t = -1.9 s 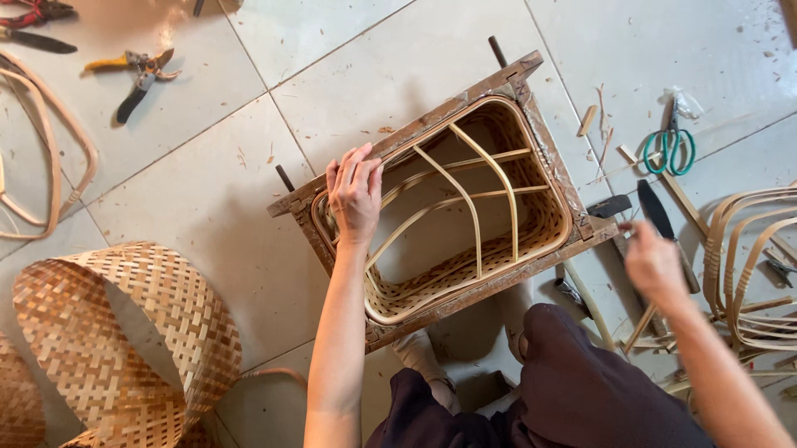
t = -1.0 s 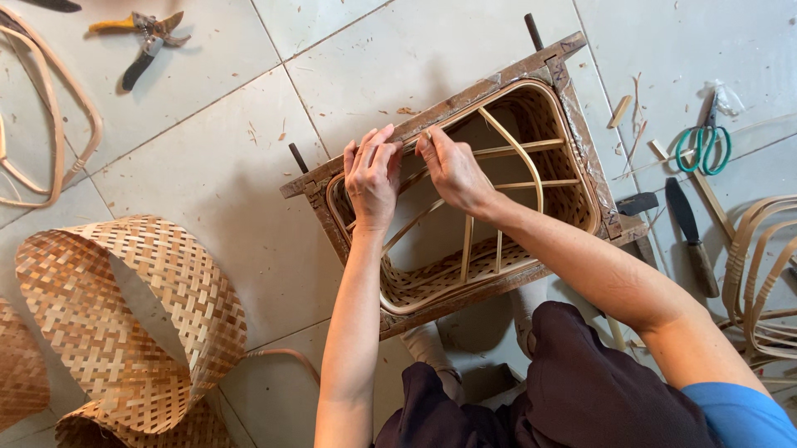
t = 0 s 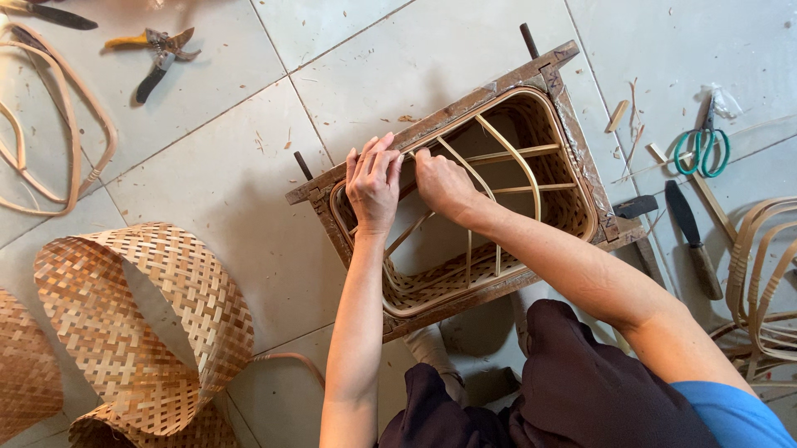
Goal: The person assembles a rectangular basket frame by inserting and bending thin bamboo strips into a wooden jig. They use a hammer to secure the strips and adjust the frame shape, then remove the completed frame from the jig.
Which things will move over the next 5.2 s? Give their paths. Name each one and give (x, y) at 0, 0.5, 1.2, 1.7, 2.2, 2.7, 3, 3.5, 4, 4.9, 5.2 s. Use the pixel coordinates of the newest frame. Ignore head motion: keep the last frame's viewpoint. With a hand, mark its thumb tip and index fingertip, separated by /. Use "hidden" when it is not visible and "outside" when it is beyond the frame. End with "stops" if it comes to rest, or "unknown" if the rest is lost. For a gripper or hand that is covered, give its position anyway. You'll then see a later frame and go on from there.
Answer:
wooden jig with basket frame: (463, 200) (463, 200) (463, 200) (463, 200) (463, 200) (463, 200) (463, 200) (463, 200) (482, 194) (487, 188) (478, 186)
thin bamboo strip: (470, 234) (483, 199) stops
thin bamboo strip: hidden hidden hidden hidden (450, 246) (455, 236) (457, 234) (452, 246) (447, 205) stops
hammer: (645, 246) (645, 246) (645, 246) (645, 246) (645, 246) (645, 246) (645, 246) (645, 246) (645, 246) (538, 137) (395, 182)
left hand: (398, 154)/(394, 154) (397, 151)/(394, 147) (392, 162)/(392, 157) (388, 165)/(388, 160) (382, 168)/(385, 160) (382, 167)/(379, 167) (384, 168)/(380, 166) (382, 173)/(380, 170) (360, 183)/(309, 172) (366, 198)/(349, 181) (363, 202)/(347, 183)
right hand: (424, 166)/(429, 166) (548, 238)/(547, 213) (631, 250)/(637, 245) (627, 181)/(607, 179) (417, 154)/(417, 167) (410, 170)/(422, 173) (413, 178)/(419, 177) (411, 184)/(414, 177) (599, 176)/(591, 156) (558, 175)/(555, 137) (410, 190)/(376, 154)

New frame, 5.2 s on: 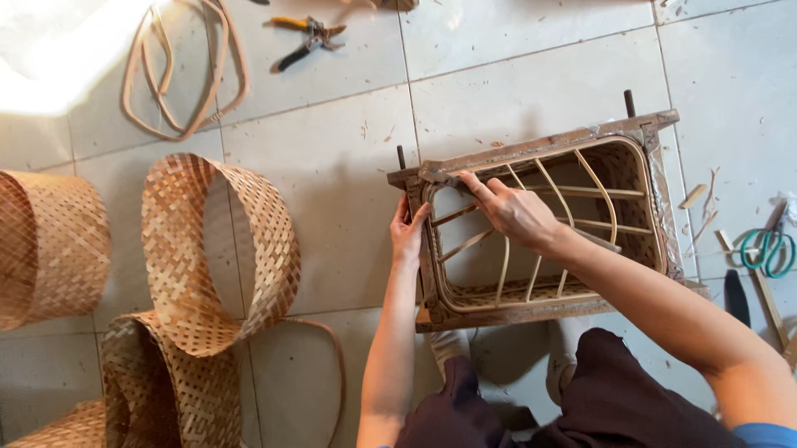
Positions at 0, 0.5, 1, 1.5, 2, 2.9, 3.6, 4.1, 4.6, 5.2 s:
hammer: (471, 189) (516, 182) (627, 168) (676, 260) (631, 323) (465, 273) (679, 168) hidden hidden hidden
woven bamboo band: (220, 251) (220, 251) (220, 251) (220, 251) (220, 251) (220, 251) (220, 251) (232, 175) (216, 200) (196, 340)
left hand: (425, 206)/(413, 189) (429, 197)/(459, 164) (435, 201)/(466, 173) (436, 242)/(409, 210) (433, 275)/(415, 247) (402, 270)/(410, 253) (379, 260)/(360, 244) (273, 228)/(267, 225) (244, 308)/(241, 303) (199, 371)/(186, 368)
right hand: (478, 202)/(463, 162) (527, 195)/(523, 157) (630, 183)/(649, 146) (695, 273)/(718, 240) (651, 341)/(666, 312) (489, 278)/(452, 251) (652, 208)/(666, 174) (682, 263)/(685, 254) (676, 253)/(663, 250) (721, 255)/(682, 239)

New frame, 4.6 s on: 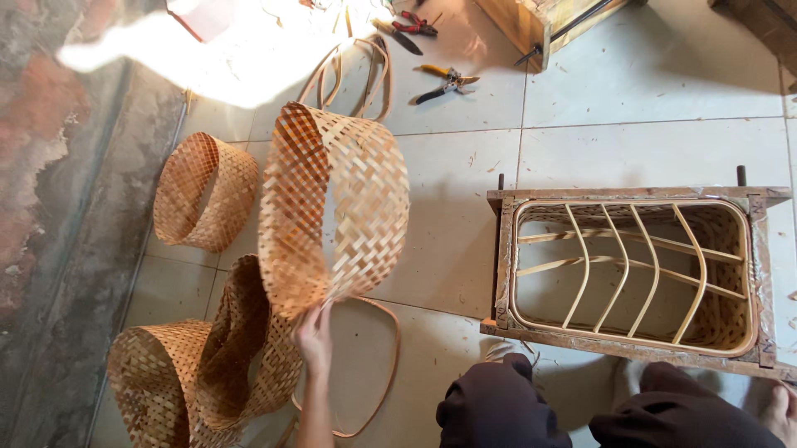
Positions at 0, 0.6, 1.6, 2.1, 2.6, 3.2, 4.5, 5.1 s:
wooden jig with basket frame: (631, 274) (631, 274) (497, 183) (420, 129) (414, 132) (391, 162) stops
woven bamboo band: (333, 205) (313, 364) stops
wooden jig with basket frame: hidden hidden outside outside (778, 42) (771, 196) (557, 249) (626, 306)
left hand: (327, 305)/(325, 300) (267, 354)/(257, 348) (569, 264)/(571, 243) (458, 217)/(449, 201) (448, 219)/(446, 198) (605, 305)/(634, 257) (585, 304)/(597, 272) (662, 390)/(673, 354)
right hand: (780, 362)/(761, 358) outside/(786, 351) (611, 247)/(603, 228) unknown

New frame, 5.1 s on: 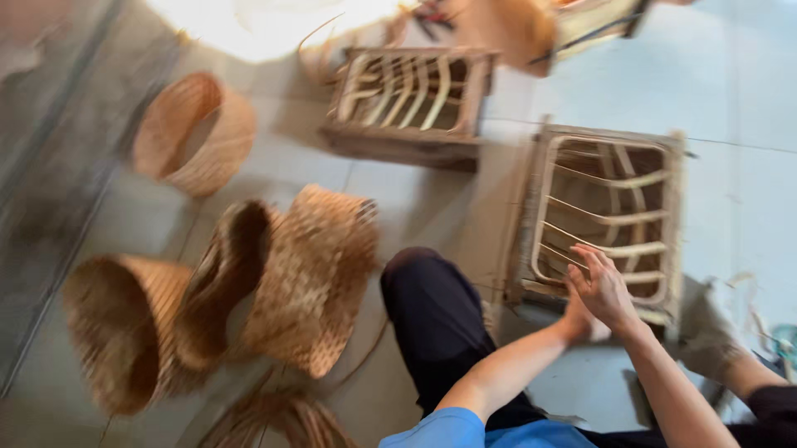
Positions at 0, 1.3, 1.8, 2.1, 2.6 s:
wooden jig with basket frame: (604, 224) (604, 224) (604, 224) (569, 258) (574, 271)
bunch of bamboo strips: hidden (606, 267) (620, 259) (587, 257) (584, 222)
left hand: (612, 320)/(622, 289) (617, 343)/(616, 338) (551, 289)/(536, 271) (518, 258)/(495, 232) (520, 248)/(500, 230)
right hand: (572, 271)/(575, 253) (537, 267)/(546, 279) (536, 232)/(543, 238) (513, 243)/(517, 246) (515, 217)/(524, 220)

